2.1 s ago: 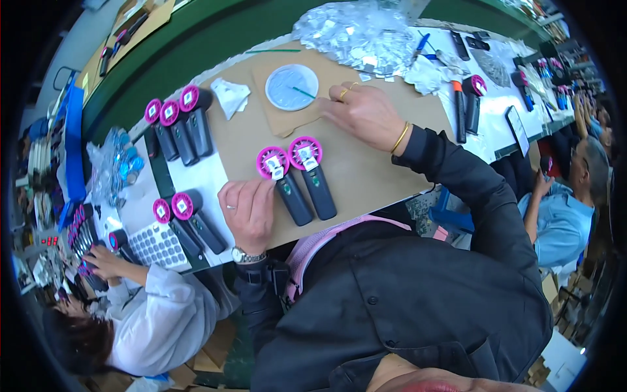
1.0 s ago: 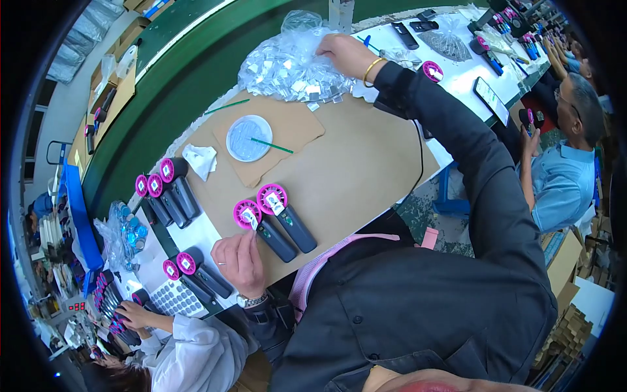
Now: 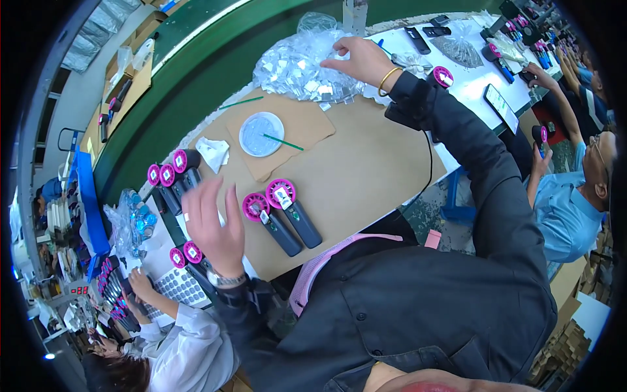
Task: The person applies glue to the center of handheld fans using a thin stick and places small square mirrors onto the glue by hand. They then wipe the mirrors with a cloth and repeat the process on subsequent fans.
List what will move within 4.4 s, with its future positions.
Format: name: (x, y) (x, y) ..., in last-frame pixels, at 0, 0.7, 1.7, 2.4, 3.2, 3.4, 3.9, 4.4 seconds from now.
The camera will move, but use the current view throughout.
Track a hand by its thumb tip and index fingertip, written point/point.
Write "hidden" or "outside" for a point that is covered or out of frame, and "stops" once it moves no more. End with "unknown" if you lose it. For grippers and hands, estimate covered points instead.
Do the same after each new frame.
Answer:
clear plastic bag of small square mirrors: (308, 65) (310, 69) (315, 63) (307, 66) (312, 68) (316, 71) (298, 86) (298, 86)
left hand: (232, 187)/(222, 178) (288, 55)/(268, 56) (297, 15)/(298, 19) (301, 63)/(280, 52) (305, 62)/(285, 53) (302, 56)/(282, 42) (230, 162)/(212, 146) (239, 218)/(229, 204)
right hand: (333, 56)/(338, 51) (330, 63)/(327, 56) (326, 70)/(325, 68) (315, 67)/(303, 46) (324, 56)/(303, 43) (327, 53)/(310, 39) (336, 34)/(334, 25) (341, 92)/(335, 84)

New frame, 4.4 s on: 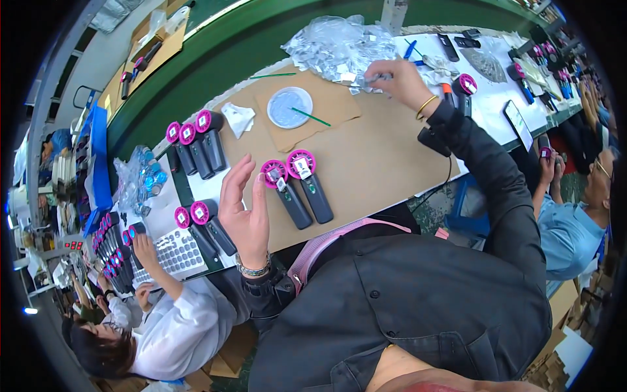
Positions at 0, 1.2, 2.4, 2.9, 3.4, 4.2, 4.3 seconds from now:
handful of small square mirrors: (373, 82) (374, 98) (381, 104) stops
small square mirror: hidden hidden (356, 104) (300, 162) stops
left hand: (258, 178)/(250, 163) (296, 187)/(277, 164) (308, 180)/(290, 145) (307, 179)/(289, 138) (309, 179)/(286, 137) (307, 176)/(288, 139) (302, 178)/(282, 143)
right hand: (371, 81)/(366, 72) (371, 104)/(372, 101) (362, 107)/(363, 100) (305, 157)/(304, 150) (306, 158)/(308, 155) (306, 155)/(312, 147) (318, 131)/(323, 124)

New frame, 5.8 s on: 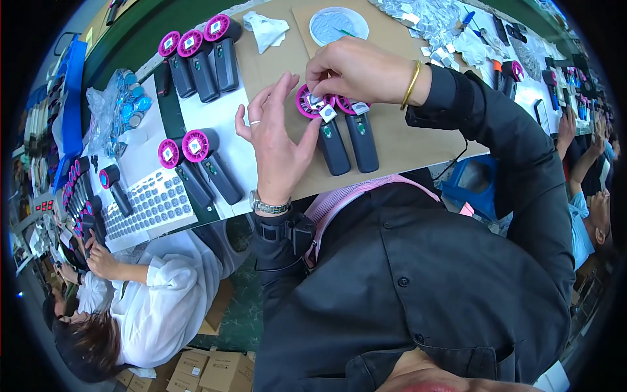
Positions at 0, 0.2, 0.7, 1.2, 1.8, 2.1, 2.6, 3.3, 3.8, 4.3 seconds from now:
black handheld fan with pink head: (327, 130) (327, 130) (327, 130) (327, 129) (327, 131) (328, 129) (324, 130) (324, 130) (316, 128) (281, 144)
cloth-wrapped hammer with orange and black handle: (497, 68) (497, 68) (497, 68) (497, 68) (497, 68) (497, 68) (497, 68) (498, 61) (478, 73) (435, 92)
small square mirror: (315, 100) (315, 101) (314, 101) (316, 99) (316, 103) (314, 99) (299, 112) stops
left hand: (318, 122)/(291, 76) (317, 121)/(289, 74) (319, 120)/(293, 76) (320, 118)/(296, 77) (319, 119)/(294, 81) (318, 116)/(294, 77) (284, 132)/(262, 100) (319, 138)/(270, 111) (329, 137)/(264, 106) (286, 153)/(235, 115)
right hand: (318, 91)/(317, 84) (317, 93)/(317, 86) (318, 93)/(320, 87) (319, 96)/(318, 73) (319, 102)/(315, 79) (318, 98)/(313, 75) (475, 67)/(474, 64) (493, 77)/(499, 80) (502, 102)/(471, 92) (438, 119)/(424, 93)

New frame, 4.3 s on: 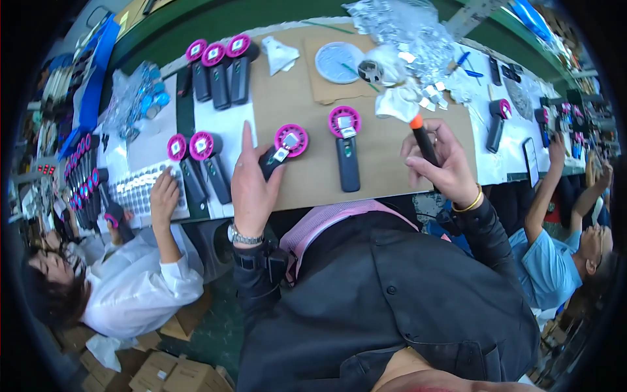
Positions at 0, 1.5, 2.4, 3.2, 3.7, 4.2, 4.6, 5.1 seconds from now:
black handheld fan with pink head: (275, 157) (287, 148) (290, 156) (297, 168) stops
cloth-wrapped hammer with orange and black handle: (416, 123) (338, 142) (433, 151) (393, 159) stops
left hand: (279, 167)/(240, 125) (309, 147)/(255, 103) (310, 148)/(254, 110) (278, 175)/(250, 133) (280, 159)/(274, 124) (280, 157)/(269, 128) (283, 154)/(275, 135) (282, 146)/(278, 137)
right hand: (416, 147)/(407, 124) (383, 157)/(355, 134) (437, 174)/(440, 141) (366, 174)/(365, 162) (311, 157)/(300, 148) (303, 150)/(293, 144) (298, 140)/(296, 131) (297, 132)/(301, 124)

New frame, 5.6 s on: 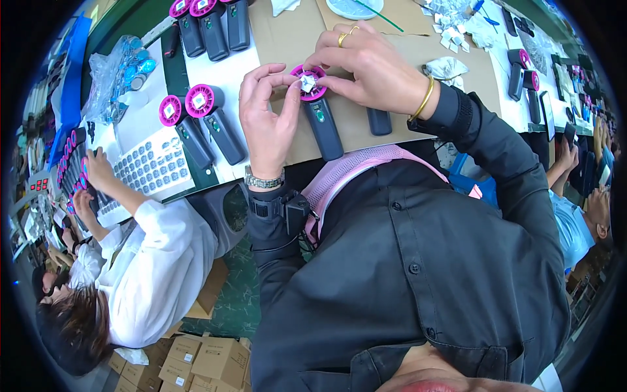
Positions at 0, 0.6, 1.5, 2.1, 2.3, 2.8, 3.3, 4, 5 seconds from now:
black handheld fan with pink head: (318, 112) (319, 112) (318, 111) (320, 111) (318, 111) (315, 112) (338, 140) stops
black handheld fan with pink head: (378, 118) (378, 118) (378, 118) (378, 118) (378, 118) (378, 118) (389, 84) (396, 84) (382, 84)
left hand: (297, 86)/(294, 78) (299, 86)/(294, 78) (304, 100)/(291, 66) (304, 87)/(294, 66) (304, 83)/(295, 70) (303, 84)/(289, 71) (362, 86)/(359, 72) (350, 57)/(347, 53) (358, 73)/(362, 28)
right hand: (323, 76)/(313, 63) (321, 80)/(312, 70) (319, 83)/(318, 71) (324, 81)/(319, 73) (323, 80)/(319, 75) (362, 54)/(352, 40) (394, 75)/(394, 59) (401, 71)/(401, 62) (374, 60)/(374, 50)

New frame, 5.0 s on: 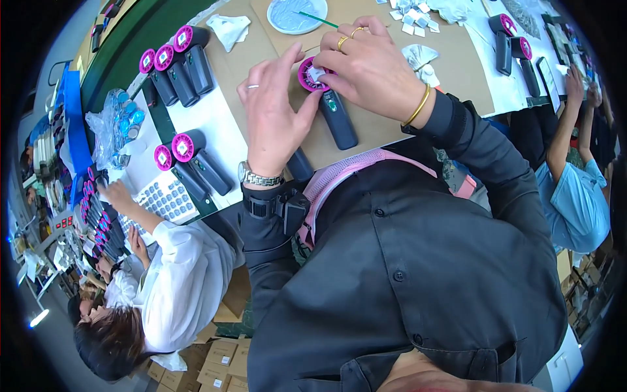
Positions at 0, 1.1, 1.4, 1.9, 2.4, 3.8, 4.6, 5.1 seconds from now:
thin green glue stick: (323, 21) (323, 21) (327, 24) outside (319, 14) (352, 82) (349, 90) (356, 86)
left hand: (314, 91)/(301, 48) (324, 99)/(292, 49) (327, 99)/(293, 48) (321, 100)/(295, 51) (318, 99)/(295, 53) stops
right hand: (325, 74)/(322, 64) (340, 45)/(344, 33) (342, 34)/(347, 25) outside (341, 9)/(346, 8) (398, 89)/(391, 85) (392, 107)/(382, 100) (396, 102)/(391, 97)

